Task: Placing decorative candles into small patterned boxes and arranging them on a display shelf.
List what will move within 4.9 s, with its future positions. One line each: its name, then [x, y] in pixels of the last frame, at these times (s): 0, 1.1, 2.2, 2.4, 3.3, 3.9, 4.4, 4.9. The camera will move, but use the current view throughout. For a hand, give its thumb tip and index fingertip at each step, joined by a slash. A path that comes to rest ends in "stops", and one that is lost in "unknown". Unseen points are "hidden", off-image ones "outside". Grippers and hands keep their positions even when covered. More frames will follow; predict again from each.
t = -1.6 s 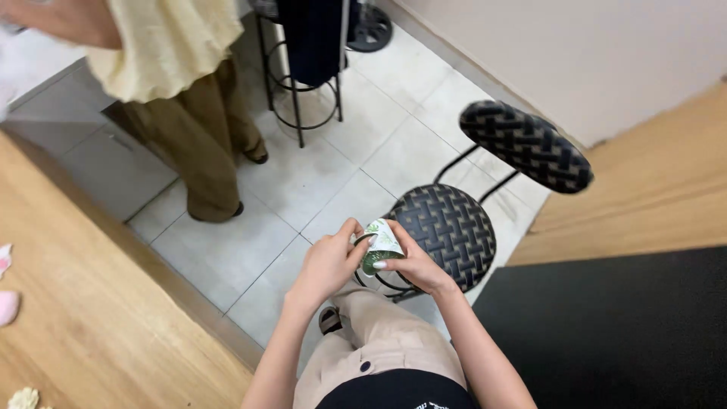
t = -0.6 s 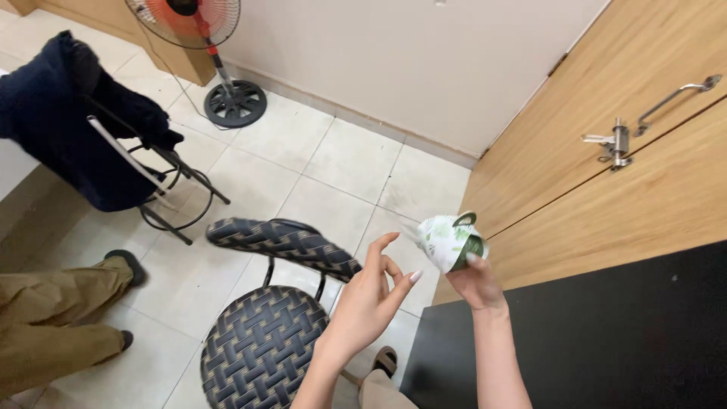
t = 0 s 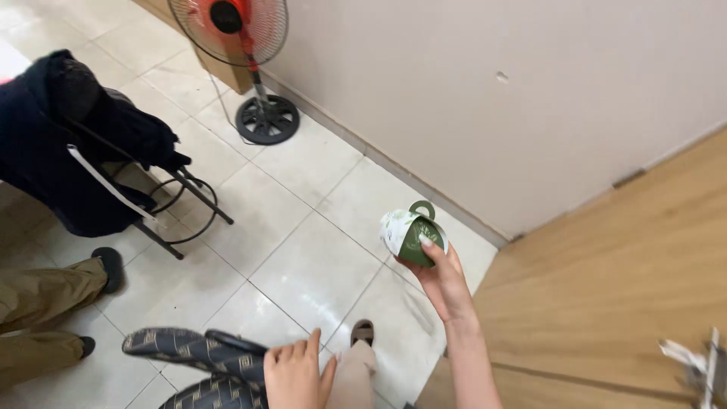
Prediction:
green and white leaf-patterned gift box: [413, 235] [256, 3] outside outside outside outside outside outside
left hand: [333, 357]/[314, 326] outside outside outside outside outside outside outside
right hand: [434, 243]/[419, 223] outside outside outside outside outside outside outside

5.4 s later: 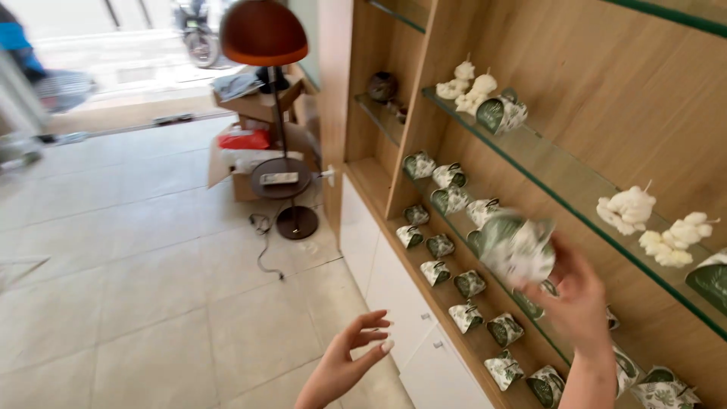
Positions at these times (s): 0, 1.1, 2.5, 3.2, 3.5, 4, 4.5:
green and white leaf-patterned gift box: [517, 249] [534, 136] [534, 135] [532, 137] [532, 137] [532, 137] hidden
left hand: [389, 349]/[386, 315] [475, 182]/[484, 153] [451, 184]/[469, 168] [451, 128]/[454, 105] [443, 120]/[443, 104] [496, 324]/[487, 321] outside
right hand: [520, 285]/[543, 237] [525, 154]/[564, 124] [521, 154]/[562, 126] [515, 156]/[575, 121] [504, 174]/[538, 162] outside unknown

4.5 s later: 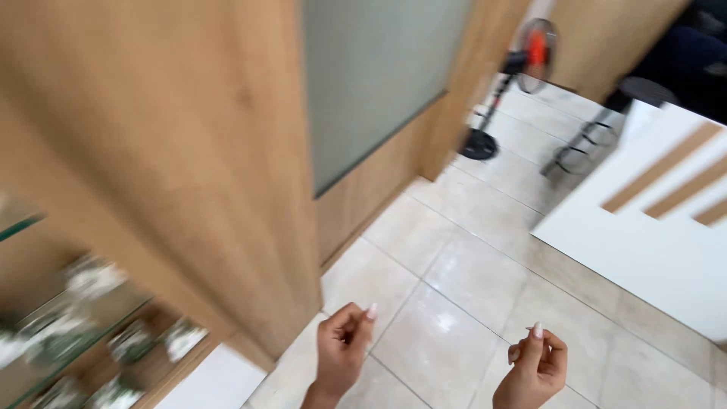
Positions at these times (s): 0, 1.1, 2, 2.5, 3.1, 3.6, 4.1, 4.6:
left hand: [370, 312]/[361, 337] [525, 75]/[526, 80] [606, 5]/[604, 8] outside outside outside outside outside
right hand: [537, 329]/[530, 335] [697, 138]/[690, 141] [690, 31]/[687, 33] [721, 4]/[723, 6] outside outside outside outside

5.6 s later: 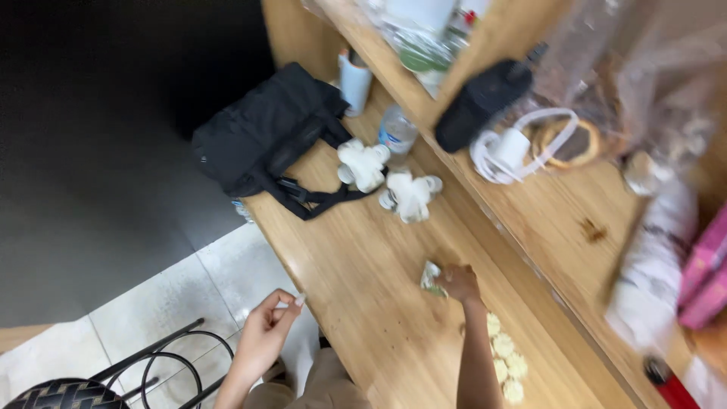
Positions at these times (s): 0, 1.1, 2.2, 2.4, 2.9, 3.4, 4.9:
green and white leaf-patterned gift box: [434, 278] outside hidden hidden hidden hidden hidden
left hand: [297, 307]/[295, 313] outside unknown
right hand: [433, 278]/[441, 276] outside outside unknown

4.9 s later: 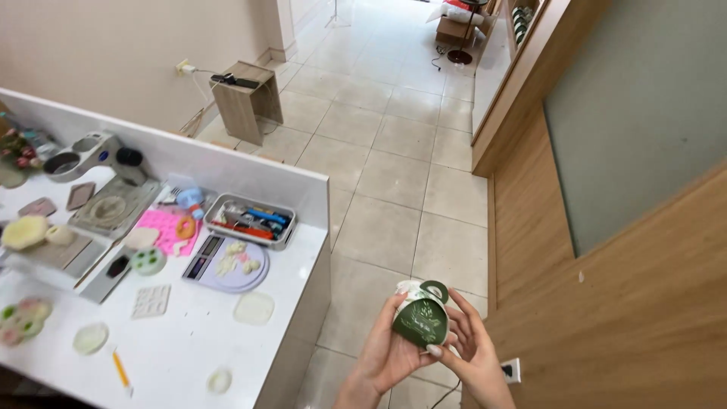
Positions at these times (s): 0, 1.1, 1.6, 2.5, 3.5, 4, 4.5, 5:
green and white leaf-patterned gift box: [421, 315] [412, 76] [453, 60] outside outside stops
left hand: [400, 293]/[442, 307] [350, 100]/[354, 110] [411, 24]/[414, 35] [429, 22]/[429, 27] outside outside stops
right hand: [432, 351]/[448, 294] [422, 73]/[417, 73] [456, 60]/[460, 57] outside outside outside outside outside

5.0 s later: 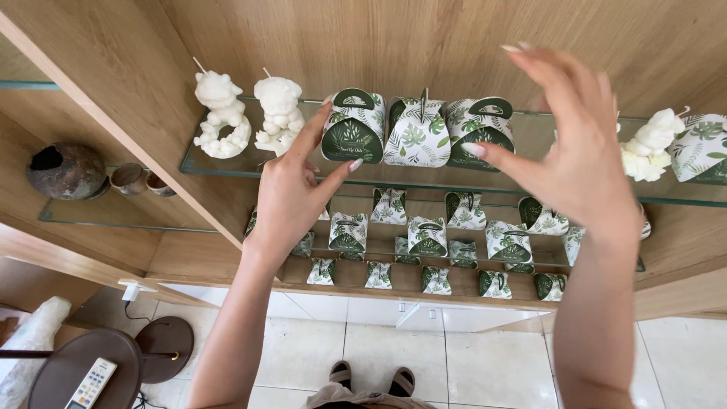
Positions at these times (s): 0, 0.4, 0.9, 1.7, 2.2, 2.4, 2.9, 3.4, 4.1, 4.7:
green and white leaf-patterned gift box: [417, 132] [418, 134] [434, 133] stops
green and white leaf-patterned gift box: [480, 133] [480, 133] [480, 133] [480, 133] [480, 133] [498, 134] [498, 135] [497, 134] [499, 140] [499, 140]
green and white leaf-patterned gift box: [353, 127] [355, 130] [366, 130] stops
left hand: [353, 167]/[325, 99] [356, 169]/[331, 102] [368, 167]/[340, 102] [367, 165]/[342, 106] [363, 167]/[338, 104] [364, 170]/[339, 105] [362, 173]/[340, 108] [361, 172]/[338, 110] [292, 191]/[244, 158] [258, 227]/[218, 191]
right hand: [477, 150]/[508, 56] [425, 168]/[420, 84] [446, 169]/[432, 99] [442, 170]/[433, 99] [477, 159]/[461, 59] [505, 169]/[496, 80] [506, 174]/[501, 105] [503, 174]/[500, 101] [372, 92]/[361, 50] [366, 107]/[353, 28]

